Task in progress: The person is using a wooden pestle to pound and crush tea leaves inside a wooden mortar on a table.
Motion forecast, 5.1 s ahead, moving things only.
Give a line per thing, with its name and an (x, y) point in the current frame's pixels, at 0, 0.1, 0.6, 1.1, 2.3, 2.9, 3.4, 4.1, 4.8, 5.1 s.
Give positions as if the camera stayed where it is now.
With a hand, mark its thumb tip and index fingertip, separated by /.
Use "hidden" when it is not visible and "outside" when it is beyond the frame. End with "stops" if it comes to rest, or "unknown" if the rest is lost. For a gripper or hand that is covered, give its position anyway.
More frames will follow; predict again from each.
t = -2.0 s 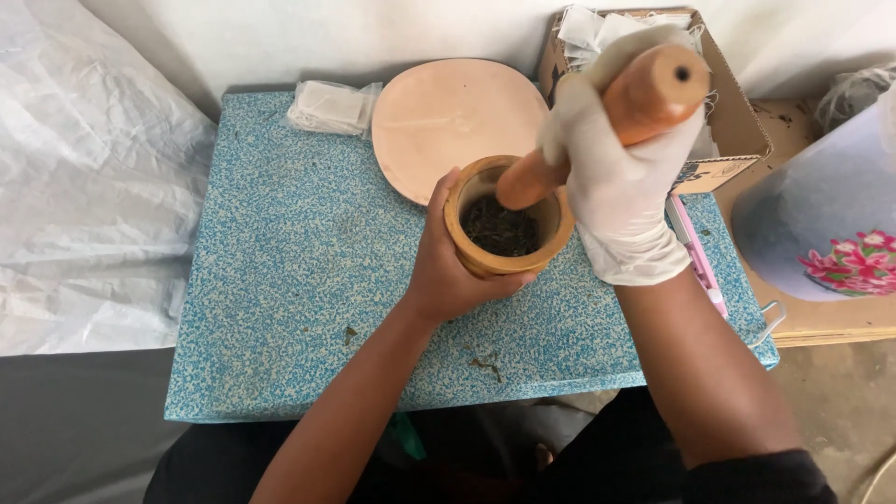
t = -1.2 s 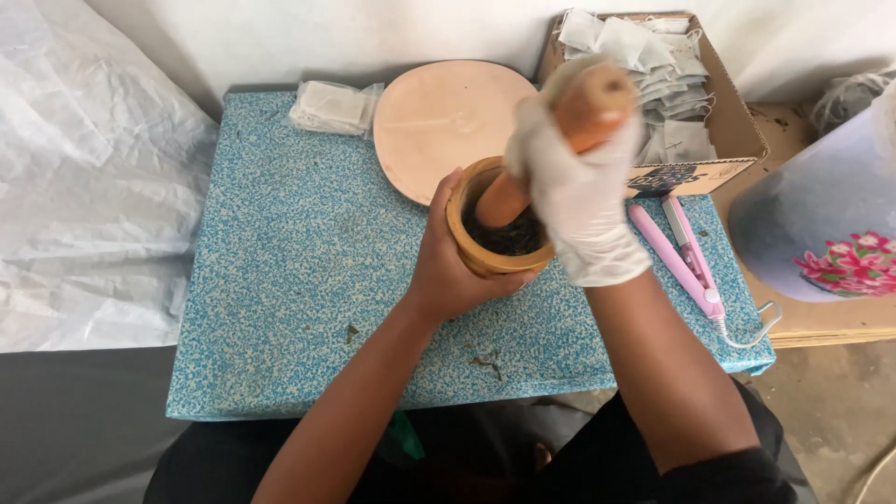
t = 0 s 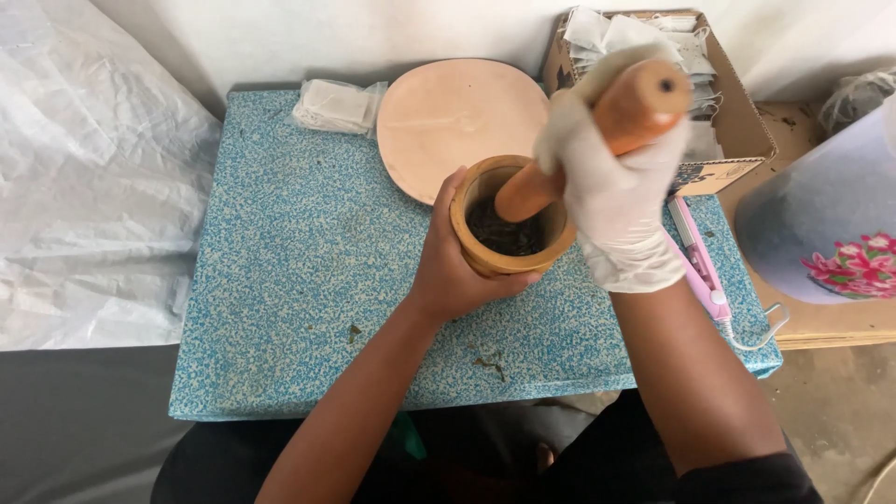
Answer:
wooden pestle: (585, 146) (610, 137) (561, 165) (553, 164) (556, 165) (555, 176) (547, 181) (545, 174) (564, 170) (557, 170)
right hand: (557, 104)/(570, 114) (581, 89)/(619, 91) (532, 118)/(560, 120) (523, 122)/(542, 127) (523, 121)/(540, 137) (514, 142)/(526, 150) (505, 145)/(517, 160) (503, 132)/(514, 159) (519, 117)/(532, 139) (501, 134)/(521, 147)

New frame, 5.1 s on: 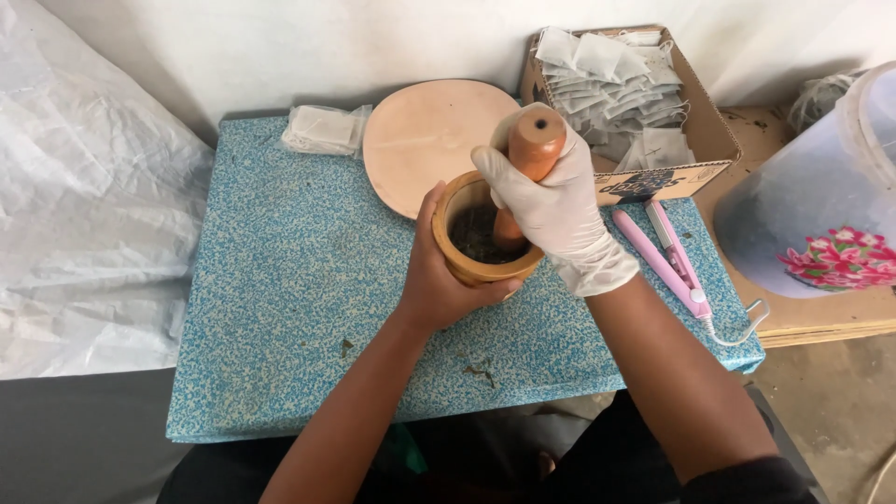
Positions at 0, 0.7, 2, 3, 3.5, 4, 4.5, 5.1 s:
wooden pestle: (525, 181) (517, 195) (491, 179) (489, 175) (505, 160) (521, 173) (488, 161) (512, 162)
right hand: (471, 150)/(490, 160) (468, 156)/(482, 184) (445, 143)/(465, 165) (446, 140)/(467, 162) (470, 125)/(497, 135) (477, 143)/(502, 166) (448, 120)/(469, 136) (481, 130)/(499, 134)

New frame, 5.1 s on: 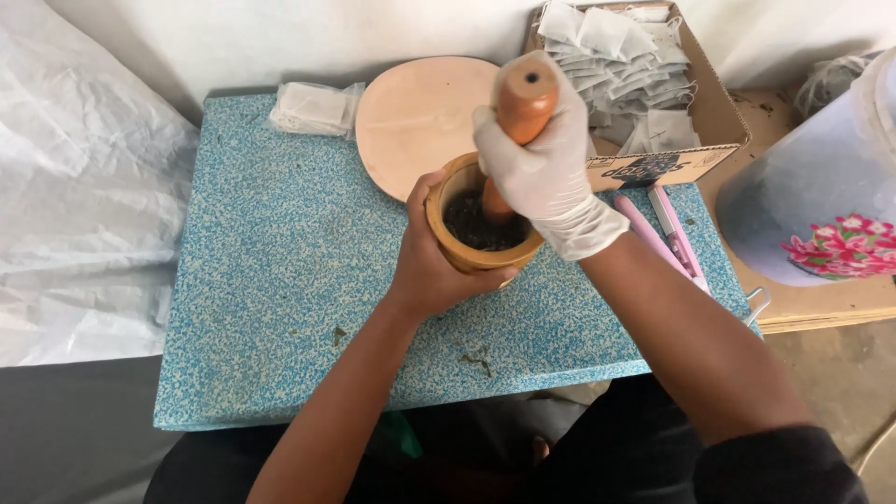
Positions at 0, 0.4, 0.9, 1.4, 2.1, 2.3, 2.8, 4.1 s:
wooden pestle: (514, 143) (489, 162) (533, 136) (499, 151) (524, 149) (537, 129) (540, 146) (525, 167)
right hand: (481, 108)/(501, 112) (443, 134)/(467, 139) (495, 100)/(516, 115) (459, 115)/(480, 121) (489, 109)/(510, 137) (500, 86)/(528, 86) (503, 107)/(518, 112) (485, 136)/(495, 133)

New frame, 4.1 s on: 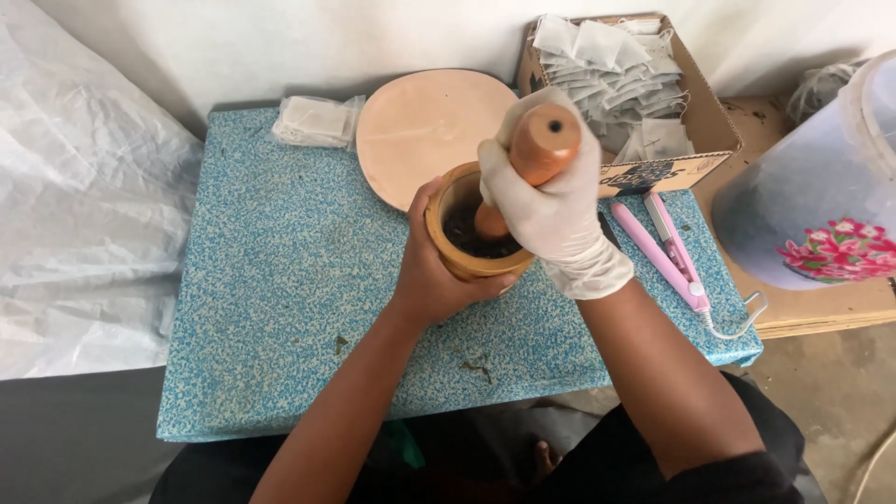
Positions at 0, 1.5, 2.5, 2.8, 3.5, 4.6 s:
wooden pestle: (521, 175) (523, 165) (511, 161) (563, 142) (542, 151) (505, 173)
right hand: (482, 146)/(492, 143) (478, 134)/(504, 133) (475, 117)/(500, 125) (540, 97)/(569, 93) (511, 109)/(536, 111) (454, 145)/(476, 160)

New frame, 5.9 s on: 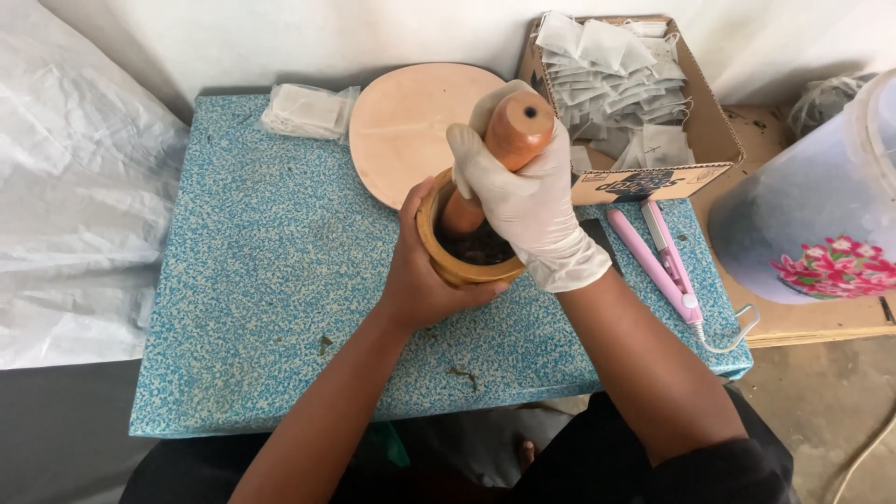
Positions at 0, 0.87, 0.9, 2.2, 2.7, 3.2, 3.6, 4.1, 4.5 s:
wooden pestle: (494, 167) (534, 168) (546, 168) (528, 169) (504, 176) (506, 175) (573, 162) (548, 191) (533, 184)
right hand: (448, 126)/(473, 137) (497, 136)/(519, 125) (507, 133)/(531, 114) (484, 131)/(510, 138) (455, 142)/(479, 155) (462, 139)/(484, 160) (538, 119)/(560, 109) (508, 172)/(526, 147) (499, 149)/(523, 153)

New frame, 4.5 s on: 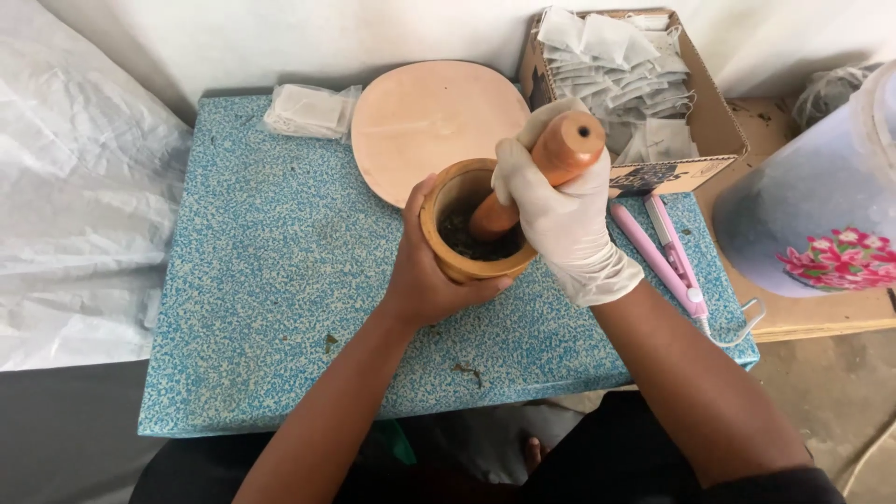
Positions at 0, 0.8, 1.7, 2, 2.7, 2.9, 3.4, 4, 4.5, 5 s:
wooden pestle: (535, 178) (561, 159) (550, 153) (549, 155) (557, 170) (523, 187) (514, 191) (512, 183) (503, 174) (512, 160)
right hand: (501, 143)/(525, 147) (530, 127)/(537, 110) (518, 131)/(522, 157) (518, 108)/(538, 117) (510, 130)/(542, 131) (474, 163)/(504, 165) (464, 165)/(487, 172) (456, 155)/(486, 169) (454, 144)/(480, 144) (460, 127)/(488, 142)

